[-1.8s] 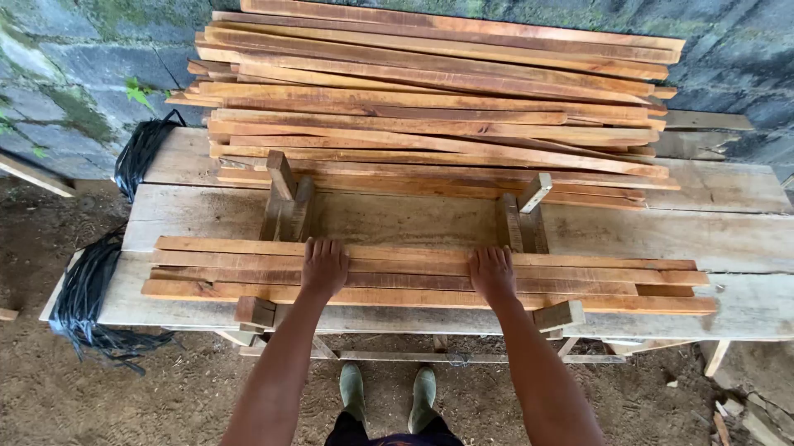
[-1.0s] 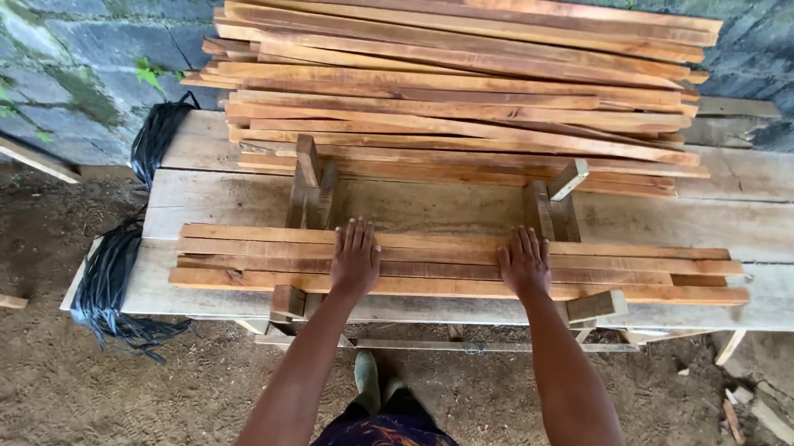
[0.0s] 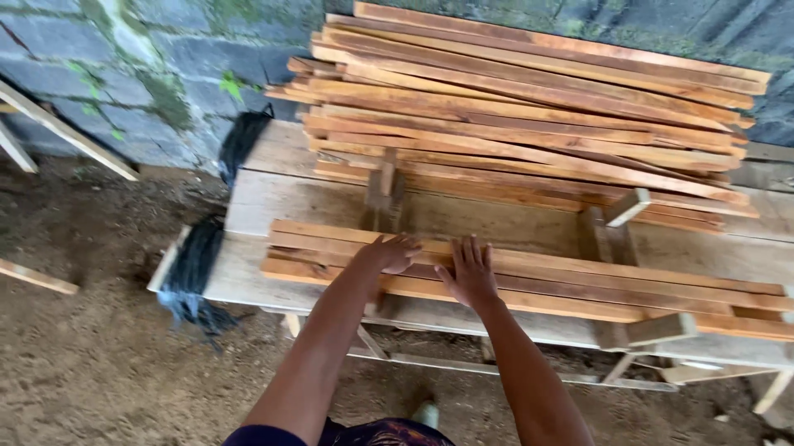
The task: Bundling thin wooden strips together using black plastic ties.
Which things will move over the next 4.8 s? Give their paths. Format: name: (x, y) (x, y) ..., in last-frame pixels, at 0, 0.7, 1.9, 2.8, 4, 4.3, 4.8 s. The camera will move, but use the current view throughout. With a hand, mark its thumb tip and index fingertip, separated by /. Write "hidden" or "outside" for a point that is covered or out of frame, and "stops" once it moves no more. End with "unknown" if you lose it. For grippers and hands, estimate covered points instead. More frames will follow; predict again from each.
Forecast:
small bundle of wooden strips: (515, 282) (484, 274) stops
black plastic tie: hidden hidden hidden hidden (176, 216) (150, 181) (256, 208)
left hand: (411, 258)/(421, 247) (277, 233)/(300, 226) (310, 252)/(305, 225) (225, 264)/(226, 262) (172, 201)/(173, 203) (146, 169)/(144, 167) (252, 216)/(248, 213)
right hand: (435, 269)/(452, 240) (354, 248)/(373, 236) (345, 250)/(366, 228) (303, 245)/(313, 231) (304, 241)/(315, 228) (304, 240)/(315, 226) (262, 164)/(256, 171)

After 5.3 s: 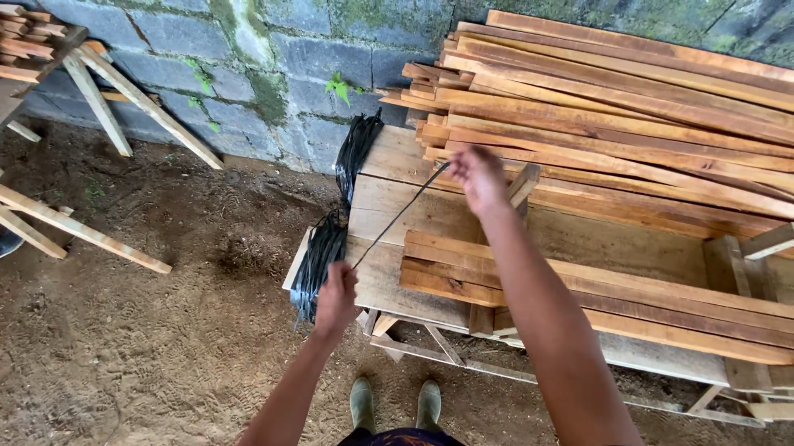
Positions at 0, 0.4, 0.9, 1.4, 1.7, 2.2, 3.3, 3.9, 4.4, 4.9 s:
black plastic tie: (399, 216) (427, 266) (466, 249) (461, 285) (462, 269) (454, 247) (459, 247) (458, 252) (454, 251) (462, 247)
left hand: (353, 276)/(350, 272) (395, 313)/(399, 312) (451, 316)/(457, 310) (461, 271)/(464, 271) (465, 246)/(470, 252) (452, 250)/(453, 251) (473, 218)/(467, 219) (467, 235)/(467, 244) (456, 232)/(462, 246) (462, 230)/(465, 238)
right hand: (460, 150)/(467, 152) (449, 222)/(444, 224) (490, 220)/(481, 217) (485, 226)/(476, 224) (485, 214)/(476, 211) (466, 204)/(459, 205) (471, 214)/(464, 214) (478, 210)/(477, 214) (469, 232)/(472, 238) (483, 192)/(478, 202)

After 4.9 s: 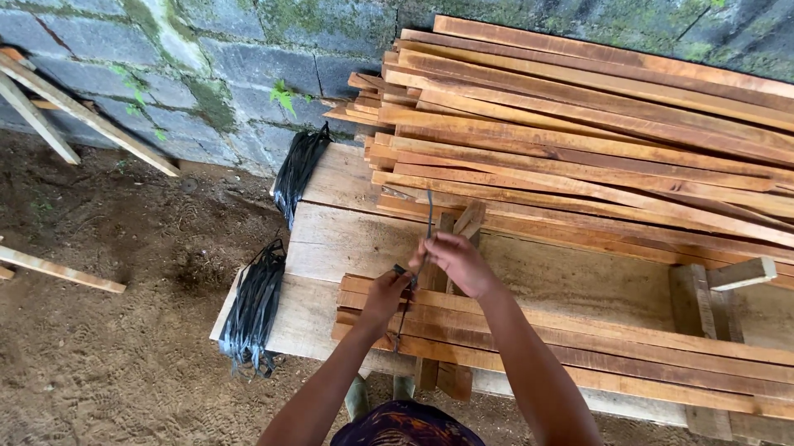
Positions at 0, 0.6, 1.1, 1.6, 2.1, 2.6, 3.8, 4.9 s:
small bundle of wooden strips: (595, 343) (595, 343) (595, 343) (595, 343) (595, 343) (595, 343) (582, 345) (567, 337)
left hand: (411, 273)/(415, 281) (389, 267)/(393, 272) (406, 270)/(408, 281) (394, 279)/(401, 283) (388, 263)/(397, 280) (391, 267)/(402, 287) (397, 289)/(404, 305) (388, 285)/(390, 303)
right hand: (426, 241)/(420, 251) (436, 279)/(447, 292) (433, 262)/(437, 277) (448, 234)/(440, 244) (427, 234)/(426, 244) (407, 242)/(411, 254) (399, 252)/(399, 264) (400, 237)/(399, 256)

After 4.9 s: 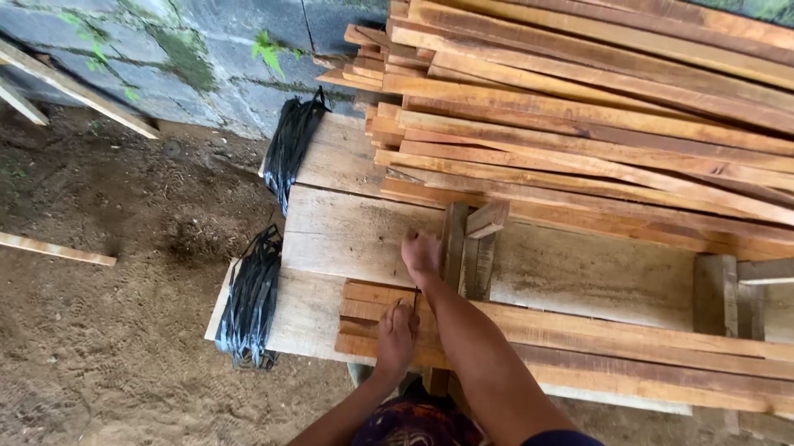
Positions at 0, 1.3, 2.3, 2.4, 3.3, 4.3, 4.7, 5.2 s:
left hand: (403, 302)/(408, 325) (390, 278)/(388, 304) (395, 231)/(395, 244) (393, 230)/(394, 242) (412, 257)/(408, 267) (419, 276)/(417, 269) (423, 278)/(416, 271) (416, 274)/(413, 269)
right hand: (411, 230)/(410, 252) (419, 221)/(416, 238) (409, 287)/(430, 290) (407, 284)/(427, 286) (414, 277)/(422, 289) (408, 211)/(406, 215) (421, 291)/(425, 274) (423, 287)/(421, 278)

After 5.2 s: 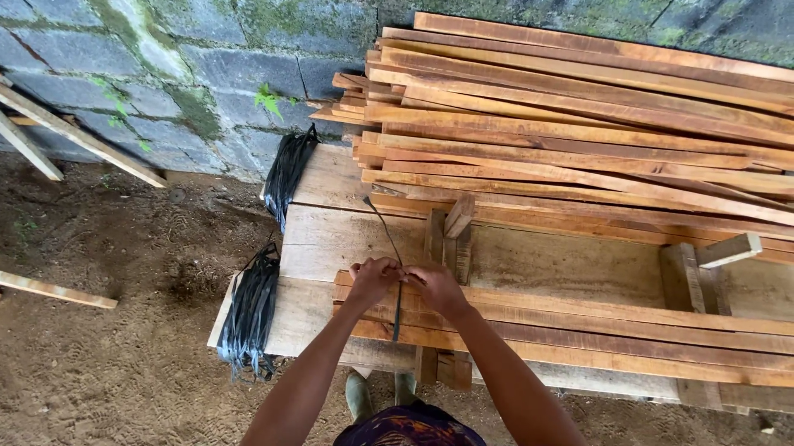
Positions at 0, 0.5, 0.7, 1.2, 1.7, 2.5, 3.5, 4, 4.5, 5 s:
small bundle of wooden strips: (588, 333) (588, 333) (588, 333) (588, 333) (588, 333) (588, 333) (589, 325) (575, 309) stops
left hand: (401, 272)/(399, 270) (398, 282)/(382, 272) (397, 279)/(379, 274) (402, 286)/(401, 280) (398, 278)/(395, 281) (402, 285)/(398, 290) (360, 283)/(359, 264) (347, 305)/(349, 273) (250, 283)/(248, 285) (227, 270)/(229, 276)
right hand: (405, 275)/(404, 269) (406, 279)/(407, 283) (405, 280)/(406, 284) (406, 282)/(402, 281) (406, 280)/(406, 280) (400, 248)/(404, 253) (366, 264)/(370, 271) (350, 280)/(358, 260) (351, 283)/(360, 267) (348, 284)/(357, 267)

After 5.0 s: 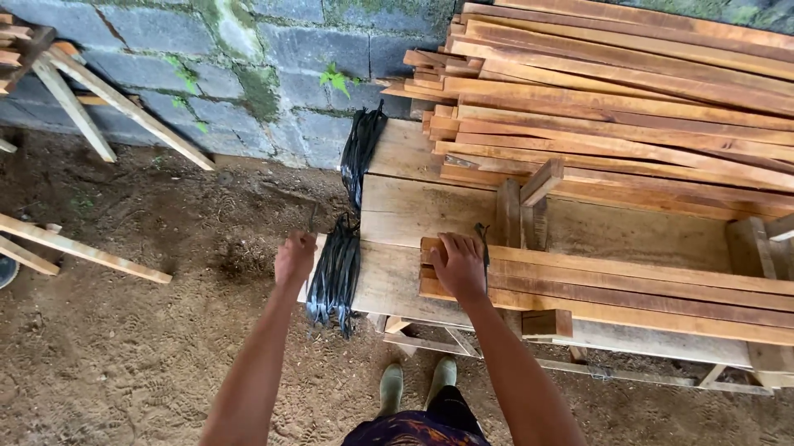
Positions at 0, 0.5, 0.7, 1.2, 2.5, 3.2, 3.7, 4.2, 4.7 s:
black plastic tie: (310, 225) (401, 232) (474, 238) (632, 254) (758, 242) (705, 258) (676, 269) (683, 272) (713, 266)
left hand: (313, 235)/(310, 242) (402, 219)/(394, 213) (464, 217)/(457, 212) (604, 237)/(604, 234) (697, 263)/(695, 248) (702, 322)/(720, 277) (677, 355)/(687, 337) (675, 334)/(668, 321) (723, 346)/(730, 342)
right hand: (432, 249)/(438, 234) (423, 245)/(420, 227) (475, 252)/(468, 252) (682, 289)/(682, 253) (756, 240)/(750, 239) (716, 261)/(710, 266) (708, 271)/(708, 278) (696, 273)/(696, 279) (703, 252)/(697, 249)

